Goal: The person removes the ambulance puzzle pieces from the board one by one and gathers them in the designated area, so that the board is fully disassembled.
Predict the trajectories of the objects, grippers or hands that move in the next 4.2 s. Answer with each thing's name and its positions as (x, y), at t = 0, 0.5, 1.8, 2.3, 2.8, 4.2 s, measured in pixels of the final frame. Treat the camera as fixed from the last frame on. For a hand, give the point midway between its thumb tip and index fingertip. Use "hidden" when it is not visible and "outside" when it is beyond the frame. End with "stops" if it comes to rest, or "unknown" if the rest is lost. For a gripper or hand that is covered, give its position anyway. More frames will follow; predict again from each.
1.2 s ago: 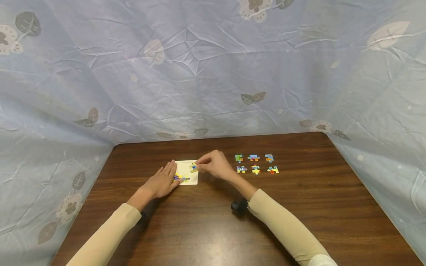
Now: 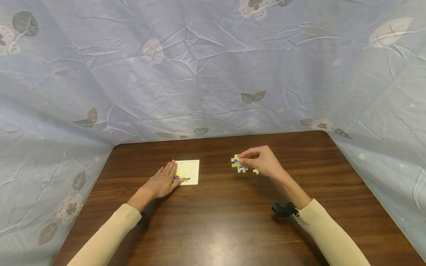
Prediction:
yellow-green corner puzzle piece with blue wheel: (236, 161) (259, 164) (278, 180) stops
right hand: (238, 161) (261, 164) (279, 178) (280, 180) (280, 180) (257, 151)

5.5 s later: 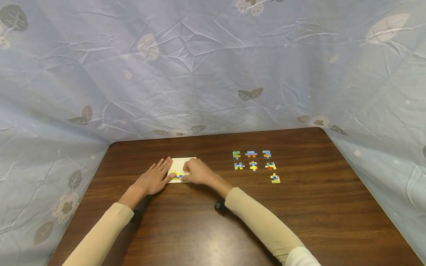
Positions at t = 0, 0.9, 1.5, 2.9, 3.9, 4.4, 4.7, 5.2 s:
yellow and blue edge puzzle piece: (180, 177) (181, 177) (181, 177) (189, 167) (230, 166) (251, 171) (256, 175) (256, 177)
right hand: (183, 176) (183, 177) (183, 177) (192, 164) (233, 163) (254, 169) (259, 172) (258, 174)

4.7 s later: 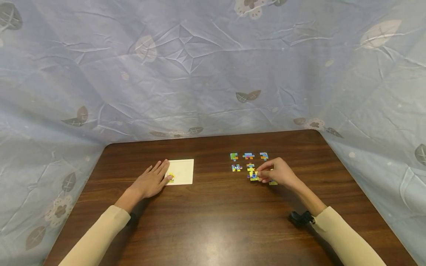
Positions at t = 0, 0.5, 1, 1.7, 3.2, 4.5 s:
right hand: (257, 173) (256, 175) (256, 177) (256, 177) (227, 151) (171, 177)

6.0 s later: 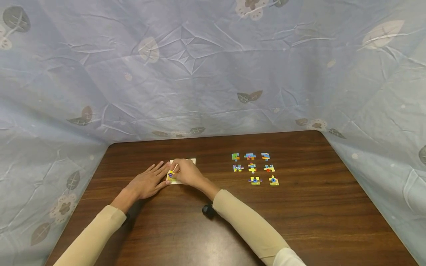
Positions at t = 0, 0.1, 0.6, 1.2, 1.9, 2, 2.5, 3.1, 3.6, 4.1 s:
yellow corner puzzle piece with purple-blue stripe: (172, 175) (172, 174) (181, 166) (203, 165) (230, 173) (232, 175) (237, 180) stops
right hand: (172, 172) (172, 171) (183, 164) (204, 163) (231, 171) (233, 172) (239, 177) (241, 177) stops

